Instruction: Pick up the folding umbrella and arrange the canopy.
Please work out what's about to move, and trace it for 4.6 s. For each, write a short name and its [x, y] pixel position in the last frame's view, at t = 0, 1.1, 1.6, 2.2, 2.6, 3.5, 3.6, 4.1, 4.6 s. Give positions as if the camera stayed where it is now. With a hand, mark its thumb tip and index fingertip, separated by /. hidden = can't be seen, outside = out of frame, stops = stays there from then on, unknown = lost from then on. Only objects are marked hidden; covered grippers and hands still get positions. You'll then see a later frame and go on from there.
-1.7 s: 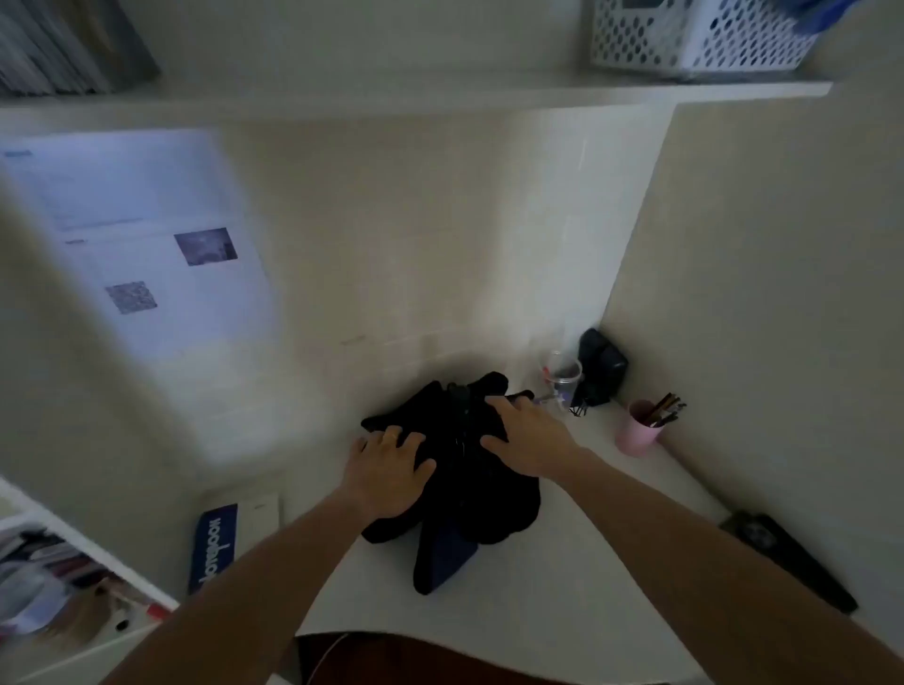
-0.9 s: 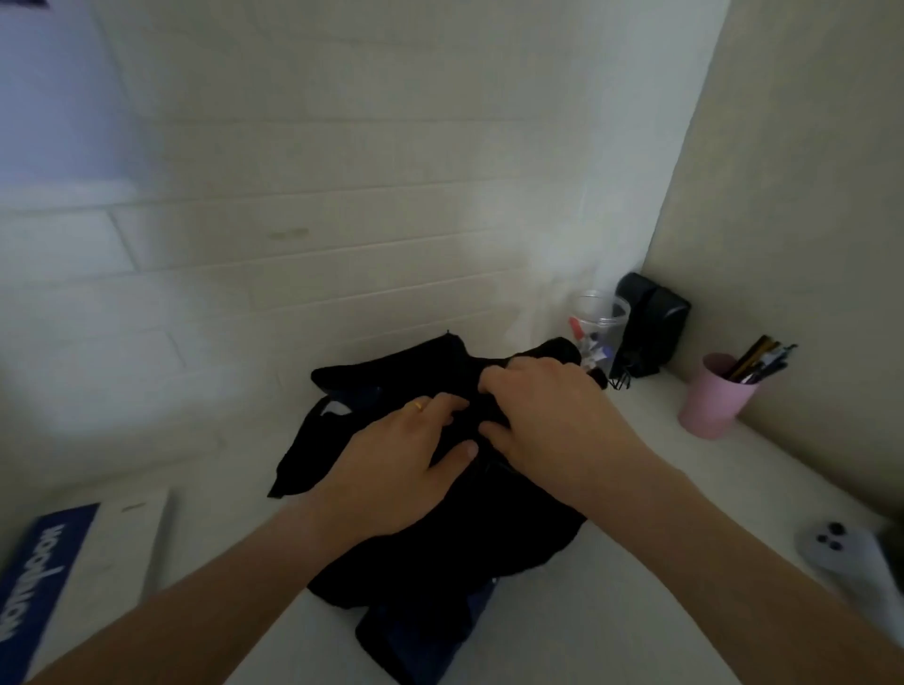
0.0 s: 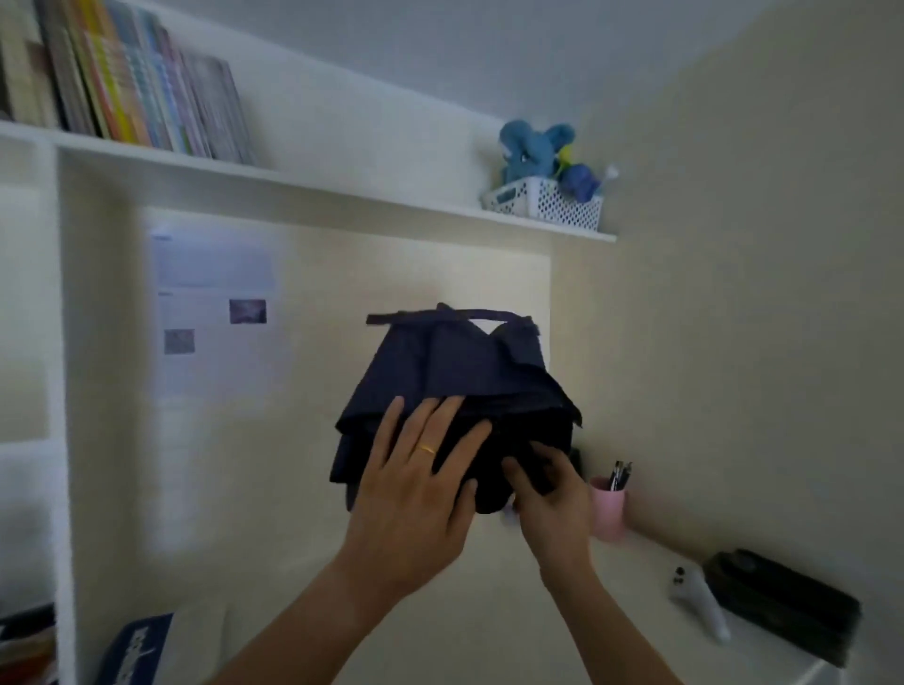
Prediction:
navy blue folding umbrella: [458, 407] [535, 302] [527, 311] [496, 348] [488, 385] [400, 422] [408, 449] [414, 553] [407, 558]
left hand: [471, 476]/[480, 424] [469, 386]/[440, 296] [475, 315]/[467, 267] [421, 364]/[392, 318] [429, 351]/[394, 384] [416, 434]/[393, 425] [412, 461]/[397, 451] [402, 546]/[403, 532] [380, 513]/[370, 516]
right hand: [510, 461]/[522, 447] [535, 375]/[558, 352] [534, 412]/[544, 352] [559, 434]/[551, 384] [512, 448]/[525, 405] [479, 500]/[471, 474] [480, 536]/[470, 515] [424, 620]/[428, 608] [415, 507]/[412, 499]

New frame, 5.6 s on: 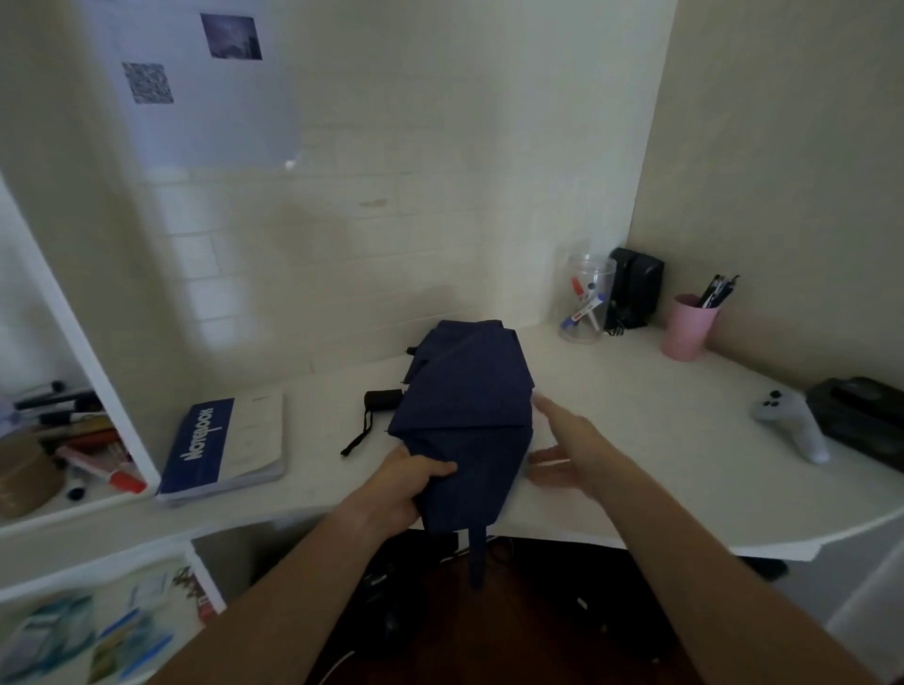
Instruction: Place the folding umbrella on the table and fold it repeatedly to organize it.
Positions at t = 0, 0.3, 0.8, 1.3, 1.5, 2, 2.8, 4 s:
navy blue folding umbrella: [469, 410] [454, 382] [455, 390] [457, 401] [453, 400] [453, 388] [452, 391] [450, 395]
left hand: [462, 469]/[458, 446] [461, 433]/[461, 409] [442, 455]/[430, 440] [421, 472]/[414, 446] [421, 468]/[413, 450] [442, 460]/[448, 427] [437, 332]/[433, 346] [413, 434]/[422, 443]
right hand: [527, 398]/[534, 426] [474, 389]/[490, 381] [485, 458]/[498, 455] [488, 473]/[510, 464] [495, 454]/[493, 443] [473, 434]/[483, 417] [484, 349]/[491, 344] [494, 438]/[496, 443]

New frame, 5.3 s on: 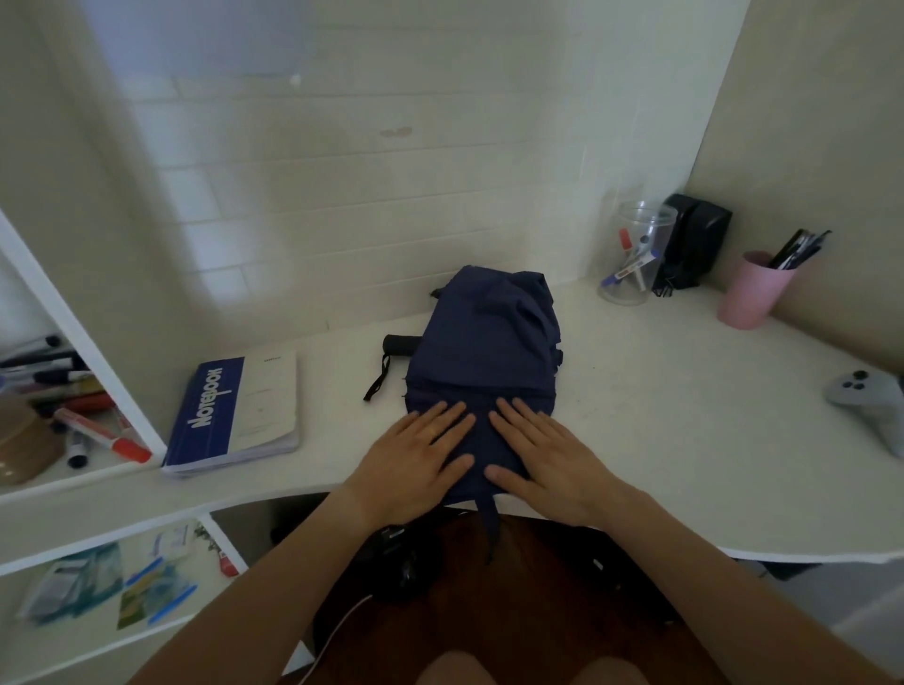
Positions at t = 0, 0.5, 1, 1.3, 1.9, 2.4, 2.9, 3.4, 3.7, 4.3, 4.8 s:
left hand: [470, 455]/[474, 412] [464, 470]/[465, 415] [466, 469]/[467, 412] [460, 407]/[451, 393] [440, 300]/[458, 295] [463, 359]/[466, 348] [448, 387]/[436, 396] [450, 441]/[455, 418] [443, 434]/[451, 429] [458, 466]/[451, 439] [478, 466]/[482, 416]
right hand: [489, 467]/[495, 407] [534, 326]/[552, 328] [514, 330]/[528, 323] [523, 323]/[521, 313] [533, 342]/[547, 322] [533, 358]/[528, 367] [524, 403]/[520, 395] [530, 412]/[529, 413] [529, 423]/[545, 449] [505, 444]/[496, 415] [509, 454]/[501, 422]

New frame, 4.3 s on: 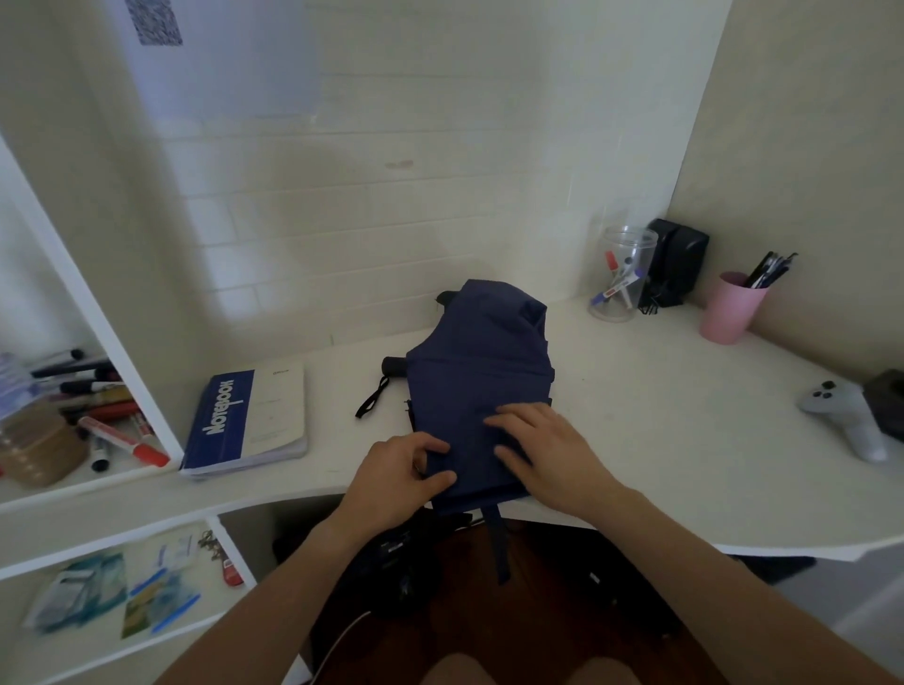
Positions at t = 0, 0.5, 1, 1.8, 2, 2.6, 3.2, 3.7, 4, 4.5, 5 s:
left hand: [455, 469]/[448, 444] [474, 469]/[477, 423] [478, 464]/[479, 410] [478, 465]/[476, 446] [449, 407]/[430, 390] [463, 420]/[465, 418] [446, 410]/[447, 449] [458, 438]/[422, 467] [455, 442]/[415, 474] [475, 477]/[466, 442] [463, 472]/[477, 432]
right hand: [499, 448]/[490, 422] [502, 457]/[495, 428] [505, 398]/[515, 371] [528, 403]/[530, 380] [513, 425]/[521, 400] [513, 438]/[515, 432] [535, 409]/[530, 425] [532, 412]/[547, 379] [489, 454]/[489, 388] [500, 474]/[497, 406] [530, 459]/[515, 424]

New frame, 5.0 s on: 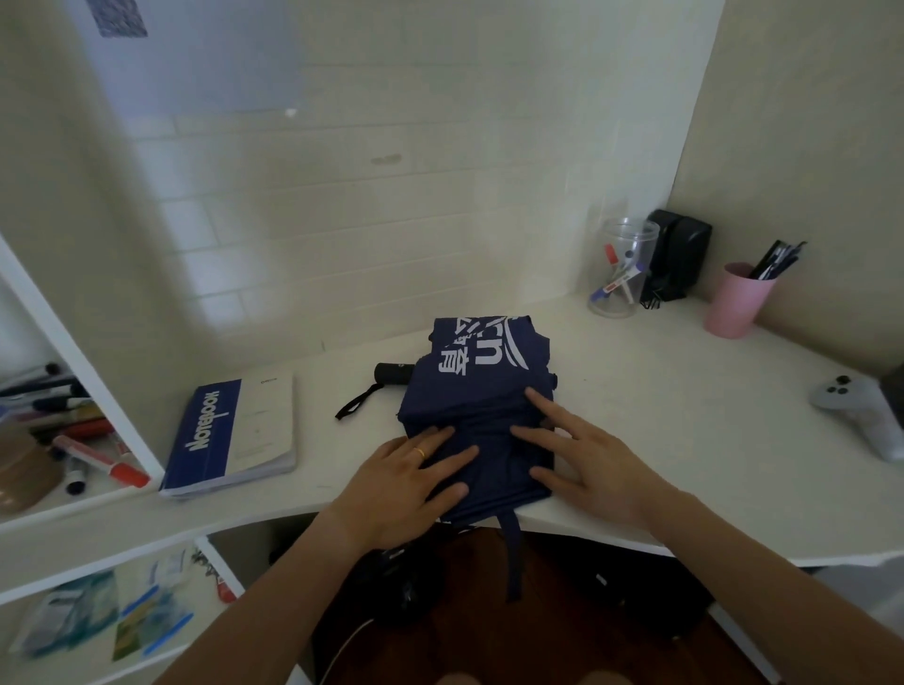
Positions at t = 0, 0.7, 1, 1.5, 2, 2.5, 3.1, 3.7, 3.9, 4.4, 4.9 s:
left hand: [461, 484]/[475, 441] [495, 472]/[512, 427] [497, 481]/[514, 438] [497, 482]/[509, 440] [490, 478]/[492, 426] [488, 476]/[489, 427] [440, 426]/[418, 415] [446, 482]/[447, 446] [458, 475]/[453, 438] [457, 486]/[446, 442] [474, 452]/[467, 433]
right hand: [531, 469]/[515, 431] [552, 485]/[554, 484] [548, 428]/[565, 416] [511, 449]/[495, 426] [512, 364]/[528, 358] [527, 417]/[524, 405] [517, 450]/[528, 461] [530, 445]/[550, 435] [533, 456]/[546, 436] [532, 454]/[557, 391] [523, 483]/[514, 436]

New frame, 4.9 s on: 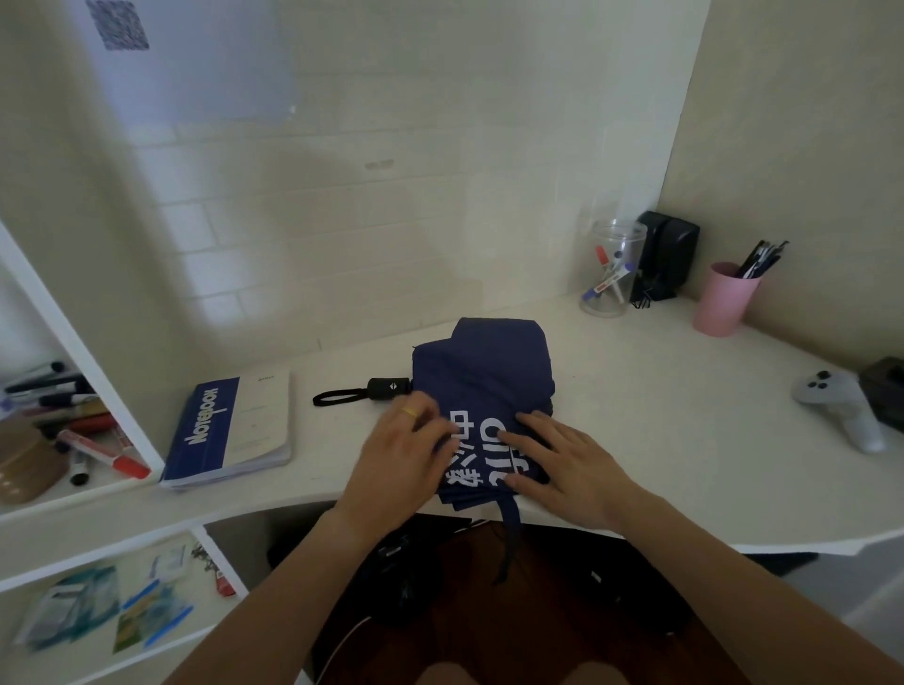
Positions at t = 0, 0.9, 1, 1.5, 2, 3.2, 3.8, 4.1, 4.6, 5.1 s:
left hand: [460, 443]/[455, 426] [477, 457]/[491, 418] [476, 457]/[491, 419] [475, 455]/[490, 423] [440, 404]/[413, 402] [484, 457]/[496, 421] [488, 439]/[496, 411] [479, 469]/[495, 430] [476, 464]/[491, 425] [421, 428]/[424, 421]
right hand: [508, 474]/[501, 430] [528, 325]/[552, 325] [520, 323]/[542, 336] [520, 378]/[527, 361] [515, 467]/[495, 451] [502, 422]/[495, 416] [506, 464]/[502, 416] [525, 320]/[548, 349] [512, 360]/[515, 325] [523, 467]/[501, 460]

